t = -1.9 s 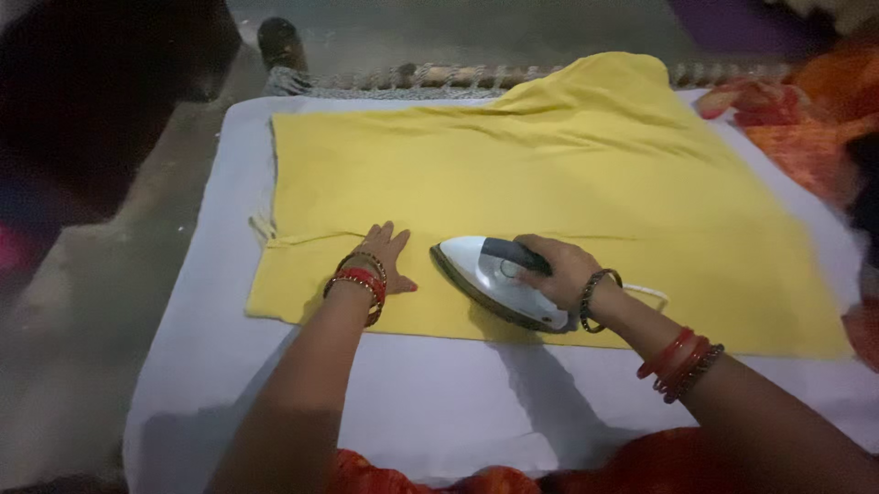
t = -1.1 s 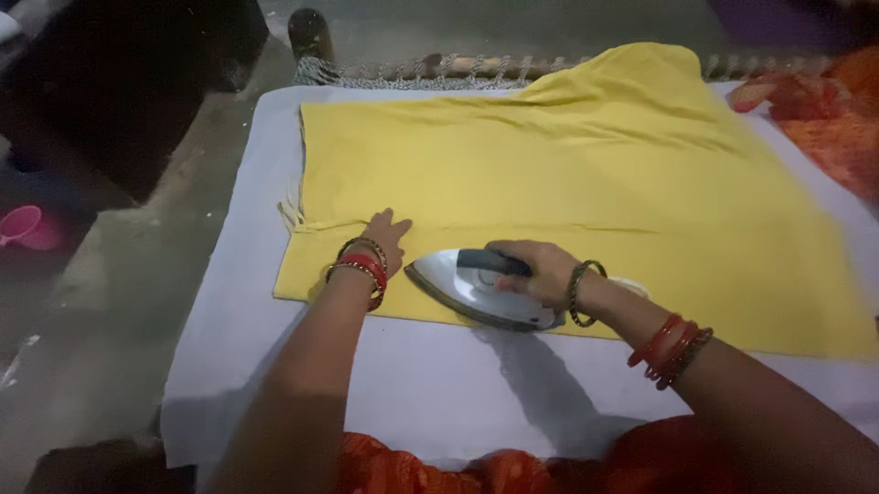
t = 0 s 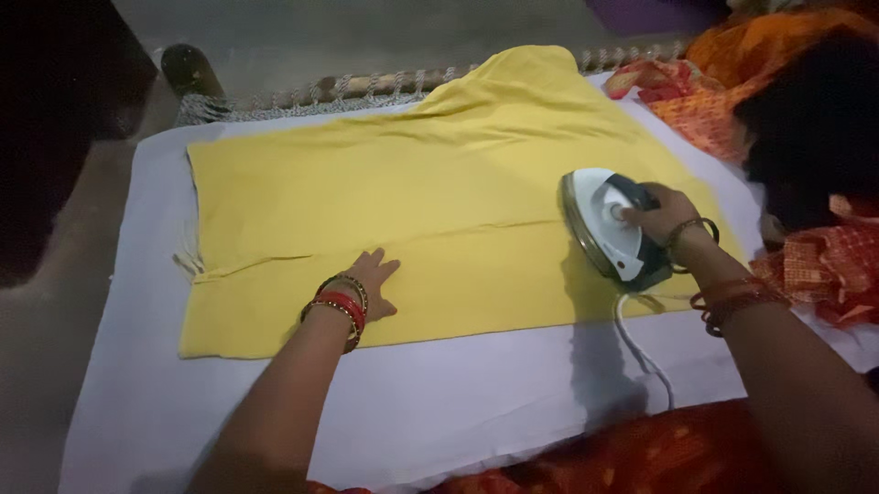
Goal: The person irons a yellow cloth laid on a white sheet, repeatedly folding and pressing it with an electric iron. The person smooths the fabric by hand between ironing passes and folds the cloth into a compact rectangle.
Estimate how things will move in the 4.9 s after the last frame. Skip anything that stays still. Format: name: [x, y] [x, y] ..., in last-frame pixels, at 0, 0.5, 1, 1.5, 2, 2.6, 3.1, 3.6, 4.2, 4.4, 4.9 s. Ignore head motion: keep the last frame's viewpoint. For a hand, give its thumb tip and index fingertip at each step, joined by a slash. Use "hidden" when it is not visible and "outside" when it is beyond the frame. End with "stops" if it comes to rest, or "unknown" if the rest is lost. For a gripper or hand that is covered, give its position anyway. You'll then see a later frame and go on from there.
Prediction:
white and black electric iron: [614, 228] [563, 285] [598, 251] [741, 244] [705, 235] [827, 254] [844, 265] stops
yellow cloth garment: [460, 214] [460, 214] [460, 214] [460, 214] [460, 214] [460, 214] [460, 214] [460, 214] [483, 199] [489, 184] [478, 273]
left hand: [392, 312]/[397, 260] [392, 315]/[397, 260] [394, 314]/[398, 258] [412, 312]/[415, 257] [430, 316]/[436, 263] [428, 318]/[430, 268] [444, 325]/[441, 273] [393, 342]/[435, 304] [233, 293]/[236, 291] [193, 278]/[196, 267] [146, 389]/[164, 375]
right hand: [620, 215]/[634, 193] [585, 291]/[565, 256] [603, 251]/[602, 221] [729, 235]/[753, 224] [689, 221]/[713, 203] [855, 250]/[871, 247] [749, 268]/[754, 257] [718, 311]/[713, 292] [730, 242]/[737, 238] [750, 194]/[752, 192] [775, 295]/[767, 279]

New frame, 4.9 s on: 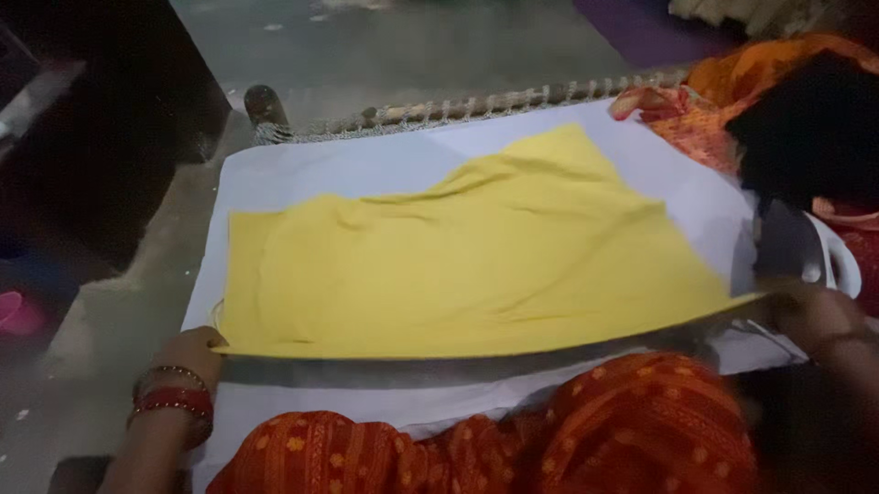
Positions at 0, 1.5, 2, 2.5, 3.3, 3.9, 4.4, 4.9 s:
yellow cloth garment: [481, 268] [462, 261] [469, 259] [474, 262] [494, 250] [500, 259] [503, 257] [506, 252]
left hand: [207, 351]/[220, 343] [427, 218]/[417, 207] [419, 200]/[407, 193] [458, 186]/[452, 187] [503, 184]/[494, 188] [505, 198]/[495, 178] [513, 191]/[501, 192] [509, 185]/[495, 192]
right hand: [776, 304]/[769, 289] [553, 157]/[557, 144] [636, 120]/[648, 114] [600, 149]/[621, 146] [624, 98]/[622, 98] [649, 107]/[640, 102] [644, 112]/[640, 104] [650, 107]/[648, 95]

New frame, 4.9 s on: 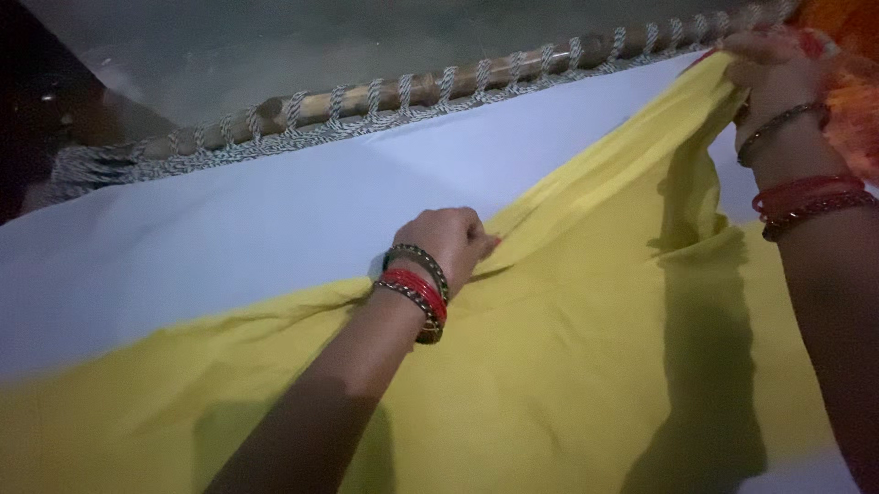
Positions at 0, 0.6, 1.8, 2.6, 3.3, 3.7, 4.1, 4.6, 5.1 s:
yellow cloth garment: [494, 377] [493, 372] [433, 359] [460, 368] [425, 368] [419, 379] [407, 376] [397, 407] [404, 374]
left hand: [494, 244]/[472, 252] [458, 203]/[460, 210] [342, 253]/[332, 254] [123, 435]/[99, 406] [8, 379]/outside [9, 408]/[5, 392] outside [40, 439]/outside outside/[43, 478]
right hand: [735, 60]/[733, 38] [732, 59]/[729, 37] [450, 182]/[448, 175] [500, 185]/[505, 181] [372, 226]/[364, 209] [338, 277]/[344, 256] [291, 250]/[305, 229] [272, 256]/[268, 253] outside/[361, 491]

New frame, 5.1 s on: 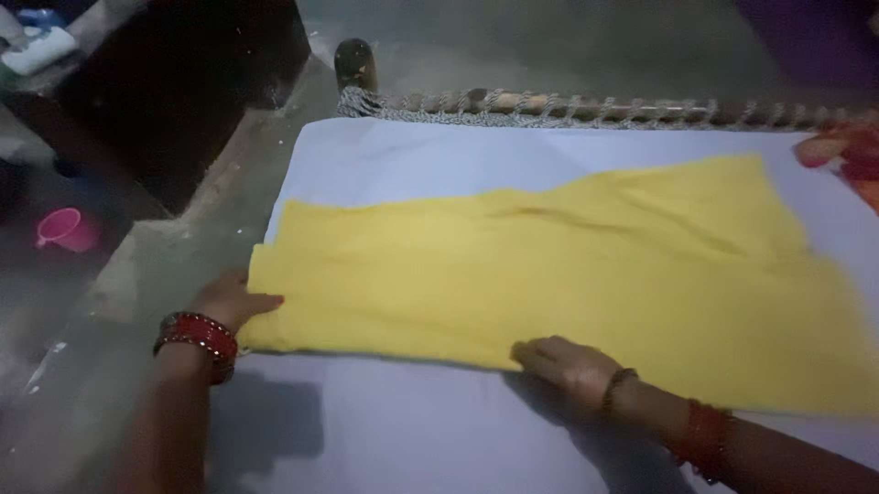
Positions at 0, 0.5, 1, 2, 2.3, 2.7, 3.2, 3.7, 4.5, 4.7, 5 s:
yellow cloth garment: [570, 281] [565, 290] [541, 309] [529, 311] [527, 315] [525, 315] [524, 315] [529, 290] [525, 316] [542, 307] [542, 307]
left hand: [280, 302]/[259, 288] [428, 301]/[433, 283] [456, 254]/[449, 212] [311, 245]/[304, 229] [302, 238]/[291, 222] [291, 229]/[279, 221] [283, 229]/[276, 221] [440, 270]/[445, 245] [563, 284]/[563, 250] [571, 269]/[565, 236] [581, 247]/[576, 224]
right hand: [525, 385]/[510, 354] [494, 318]/[482, 300] [484, 226]/[471, 191] [447, 219]/[454, 207] [449, 209]/[454, 204] [440, 226]/[438, 220] [439, 200]/[445, 200] [446, 307]/[428, 277] [579, 182]/[584, 175] [575, 237]/[573, 212] [676, 213]/[680, 201]

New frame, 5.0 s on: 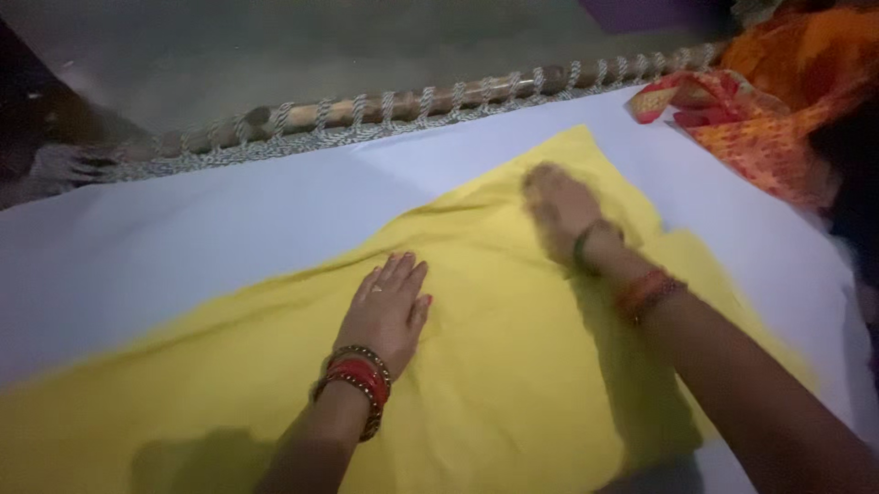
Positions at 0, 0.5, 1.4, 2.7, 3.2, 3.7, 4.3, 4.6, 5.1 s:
yellow cloth garment: [419, 354] [425, 353] [412, 357] [412, 364] [418, 361] [420, 360] [415, 364] [415, 364] [393, 364]
left hand: [426, 297]/[419, 264] [427, 281]/[419, 249] [418, 285]/[414, 259] [381, 243]/[374, 246] [389, 234]/[379, 223] [362, 216]/[362, 219] [488, 378]/[472, 318] [415, 387]/[391, 331] outside/[121, 460]
right hand: [534, 208]/[536, 192] [573, 125]/[589, 118] [585, 204]/[591, 178] [411, 205]/[409, 184] [411, 205]/[415, 196] [410, 206]/[416, 200] [519, 372]/[524, 309] [636, 283]/[624, 244] [657, 288]/[659, 268]

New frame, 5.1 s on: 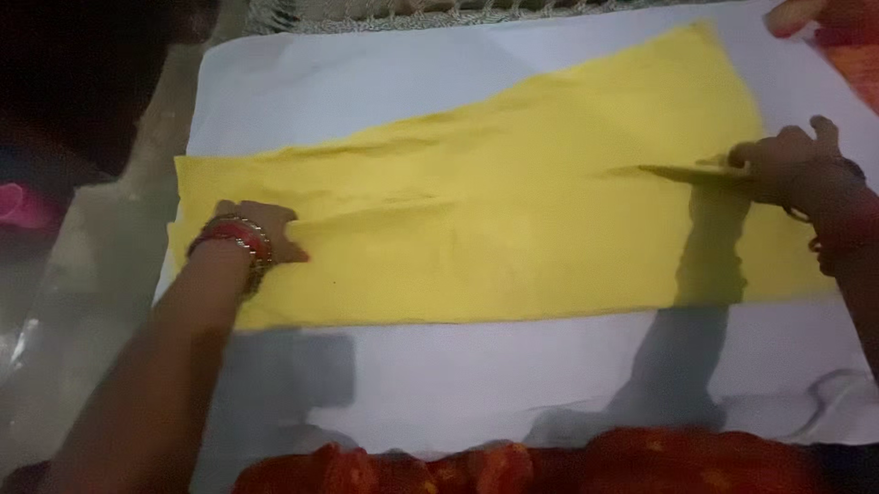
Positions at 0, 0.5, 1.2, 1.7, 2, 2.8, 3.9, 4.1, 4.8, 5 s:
yellow cloth garment: [481, 213] [486, 219] [494, 238] [500, 236] [487, 228] [459, 244] [463, 229] [467, 228] [506, 225] [506, 225]
left hand: [306, 262]/[290, 222] [193, 348]/[182, 335] [184, 306]/[171, 306] [204, 310]/[146, 294] [232, 335]/[230, 328] [218, 311]/[239, 307] [200, 183]/[198, 175] [205, 174]/[189, 168] [251, 208]/[229, 179] [460, 270]/[467, 224]
right hand: [735, 186]/[743, 170] outside [850, 214]/[869, 214] [709, 213]/[728, 199] [539, 249]/[519, 214] [403, 366]/[374, 328] [386, 356]/[363, 334] [383, 363]/[365, 331] [482, 282]/[490, 228] [503, 294]/[505, 244]

